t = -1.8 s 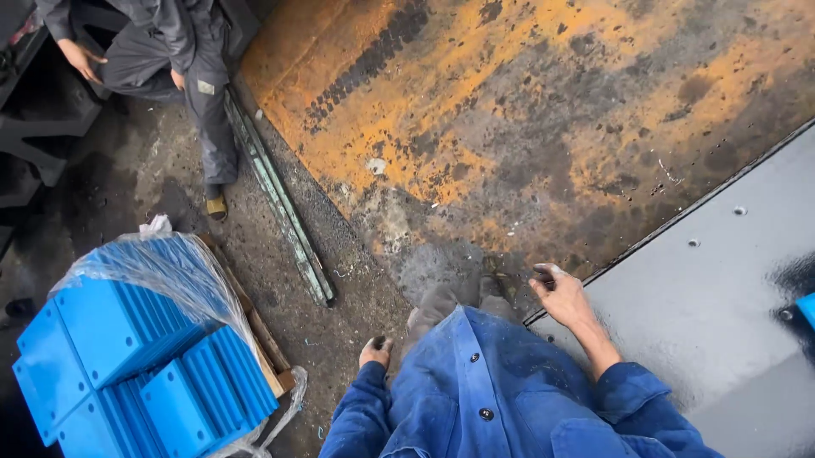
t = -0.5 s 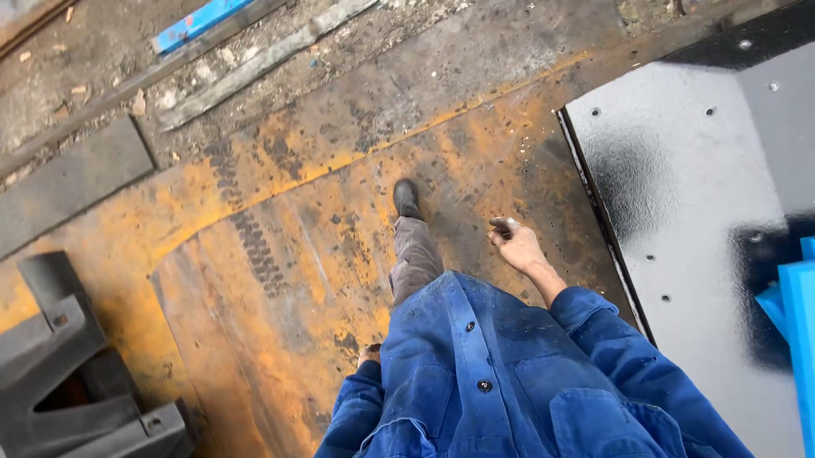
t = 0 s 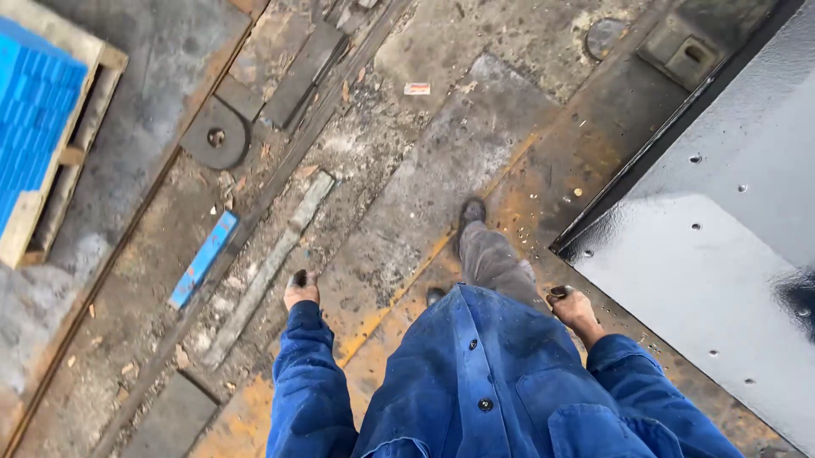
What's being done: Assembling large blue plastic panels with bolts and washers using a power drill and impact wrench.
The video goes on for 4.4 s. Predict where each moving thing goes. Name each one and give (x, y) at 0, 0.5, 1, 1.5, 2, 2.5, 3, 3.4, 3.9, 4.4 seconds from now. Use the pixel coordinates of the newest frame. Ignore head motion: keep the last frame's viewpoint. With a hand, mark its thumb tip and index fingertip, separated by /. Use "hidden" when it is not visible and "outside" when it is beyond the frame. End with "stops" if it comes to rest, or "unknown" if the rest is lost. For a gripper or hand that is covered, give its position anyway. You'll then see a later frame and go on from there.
left hand: (318, 272)/(309, 272) (396, 135)/(385, 136) outside outside outside outside outside outside outside unknown
right hand: (546, 299)/(552, 296) (546, 95)/(550, 94) outside outside outside outside outside outside outside outside

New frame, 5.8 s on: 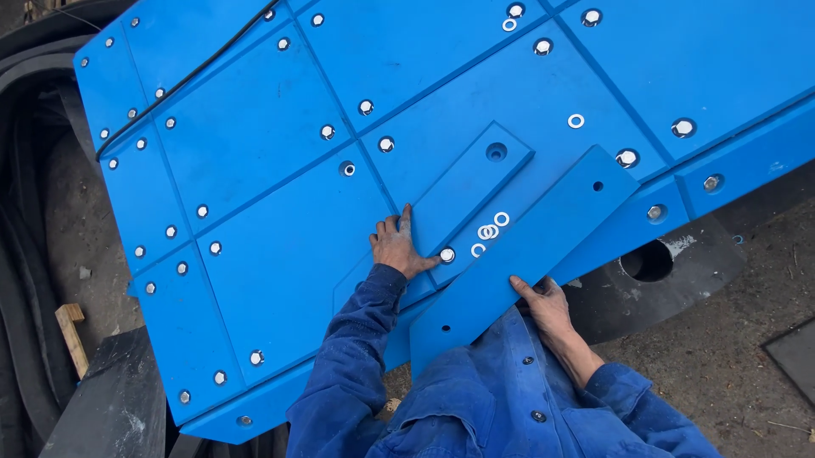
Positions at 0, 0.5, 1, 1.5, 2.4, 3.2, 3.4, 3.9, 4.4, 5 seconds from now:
blue plastic strip with plain holes: (525, 251) (538, 265) (747, 369) (776, 385) (619, 318) (361, 276) (330, 257) (316, 243) (303, 247) (298, 250)
blue plastic strip with counterbored holes: (433, 216) (454, 255) (597, 352) (697, 356) (544, 334) (345, 339) (307, 313) (291, 295) (278, 291) (278, 293)
left hand: (442, 265)/(405, 207) (463, 316)/(438, 264) outside/(641, 396) outside/(701, 387) (549, 382)/(526, 341) (352, 349)/(333, 343) (310, 318)/(295, 318) (291, 287)/(279, 291) (284, 292)/(269, 298) (283, 292)/(269, 298)
right hand: (514, 279)/(529, 274) (544, 299)/(544, 283) (763, 445)/(748, 418) outside/(773, 449) (586, 400)/(576, 371) outside outside (304, 345)/(274, 341) (349, 335)/(324, 318) (334, 350)/(319, 317)

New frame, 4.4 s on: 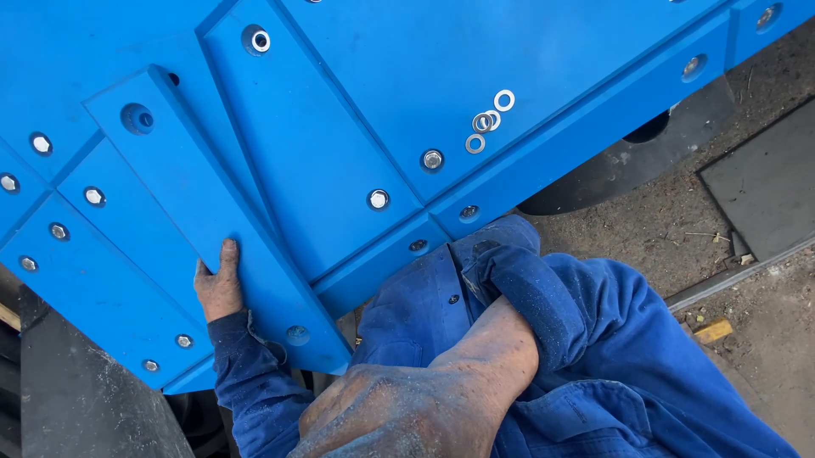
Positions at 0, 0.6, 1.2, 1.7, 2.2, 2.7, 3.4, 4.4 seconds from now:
blue plastic strip with plain holes: (229, 165) (230, 172) (241, 171) (243, 169) (247, 170) (245, 175) (254, 181) (262, 192)
blue plastic strip with counterbored holes: (219, 229) (223, 232) (227, 236) (227, 233) (228, 234) (233, 235) (244, 239) (258, 254)
bunch of steel washers: (488, 121) (488, 121) (495, 122) (494, 98) (503, 91) (488, 105) (470, 80) (490, 219)
left hand: (231, 248)/(213, 251) (230, 248)/(213, 250) (237, 253)/(222, 252) (240, 252)/(227, 249) (240, 252)/(228, 248) (244, 253)/(226, 250) (249, 253)/(231, 254) (276, 268)/(264, 262)
right hand: (374, 384)/(327, 357) outside/(336, 405) (480, 148)/(503, 99) (496, 120)/(506, 91) (505, 105)/(516, 73) (490, 125)/(486, 95) (474, 91)/(475, 71) (501, 198)/(491, 214)

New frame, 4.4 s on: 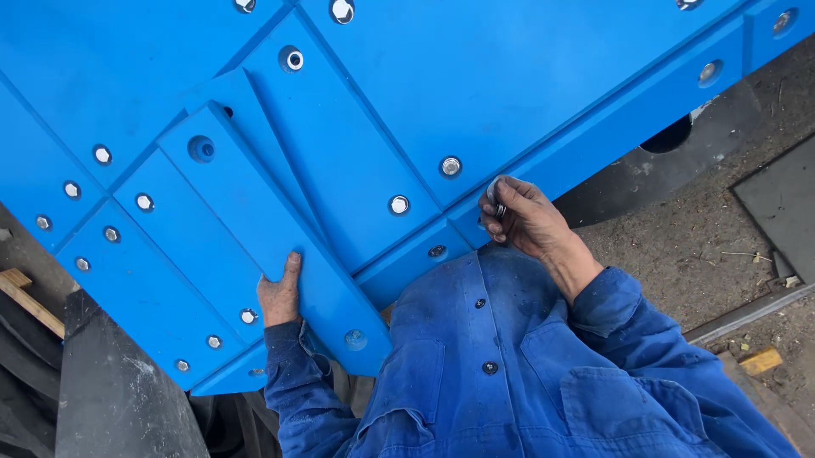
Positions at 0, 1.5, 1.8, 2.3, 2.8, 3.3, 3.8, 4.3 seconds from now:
blue plastic strip with plain holes: (283, 184) outside outside outside outside outside outside outside
blue plastic strip with counterbored holes: (278, 244) outside outside outside outside hidden hidden hidden
left hand: (294, 256)/(283, 255) outside outside outside outside unknown
right hand: (507, 180)/(498, 197) outside outside outside outside outside outside outside

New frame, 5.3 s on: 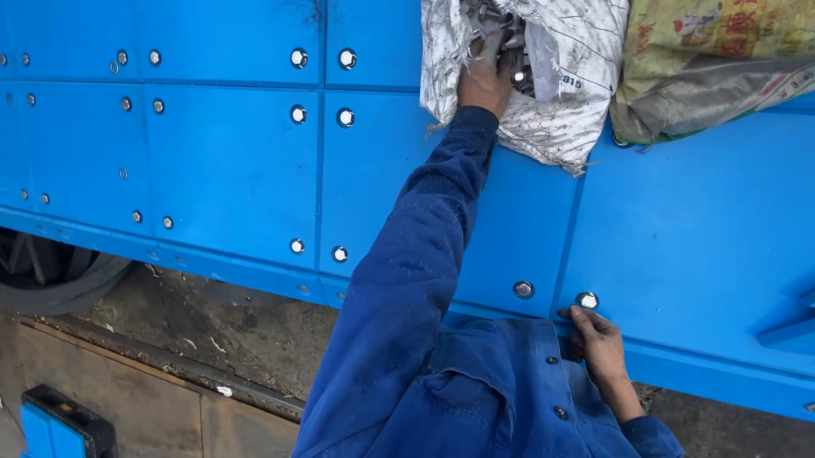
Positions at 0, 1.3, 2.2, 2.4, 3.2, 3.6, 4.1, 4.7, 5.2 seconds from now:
steel hex bolt: hidden (353, 219) (591, 408) outside outside outside outside outside outside
left hand: (506, 61)/(503, 32) (326, 210)/(348, 218) (599, 440)/(602, 403) outside/(686, 443) outside outside outside outside outside
right hand: (573, 308)/(560, 316) (580, 297)/(567, 304) (620, 415)/(598, 399) outside outside outside outside outside outside

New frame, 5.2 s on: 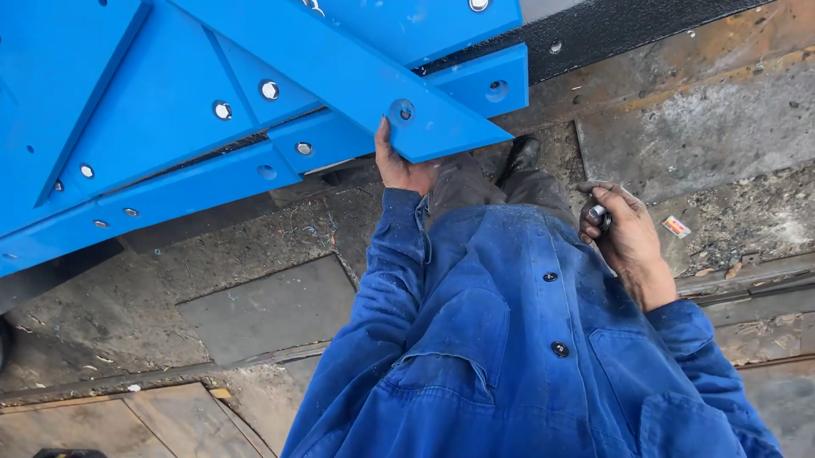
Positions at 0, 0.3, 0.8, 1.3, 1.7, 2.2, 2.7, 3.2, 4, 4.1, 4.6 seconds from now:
blue plastic strip with counterbored holes: (325, 61) (353, 70) (349, 107) (390, 107) (413, 95) (422, 76) (419, 81) (406, 76) (405, 66) (404, 62) (391, 81)
bunch of steel washers: (601, 221) (574, 160) (531, 93) (486, 23) outside outside stops
steel hex bolt: (597, 212) (572, 153) (522, 94) (472, 35) outside stops
left hand: (383, 121)/(409, 103) (402, 114)/(413, 102) (417, 112)/(404, 113) (428, 110)/(426, 110) (401, 126)/(422, 113) (403, 130)/(416, 123) (387, 145)/(414, 134) (372, 156)/(398, 127) (420, 153)/(418, 139) (416, 151)/(414, 140) (402, 174)/(401, 160)
right hand: (597, 192)/(582, 189) (566, 130)/(555, 125) (539, 71)/(542, 78) outside (469, 1)/outside (461, 117)/(421, 120) (449, 159)/(422, 109) (422, 146)/(422, 109) (430, 149)/(431, 124) (428, 148)/(430, 125) (430, 179)/(434, 145)

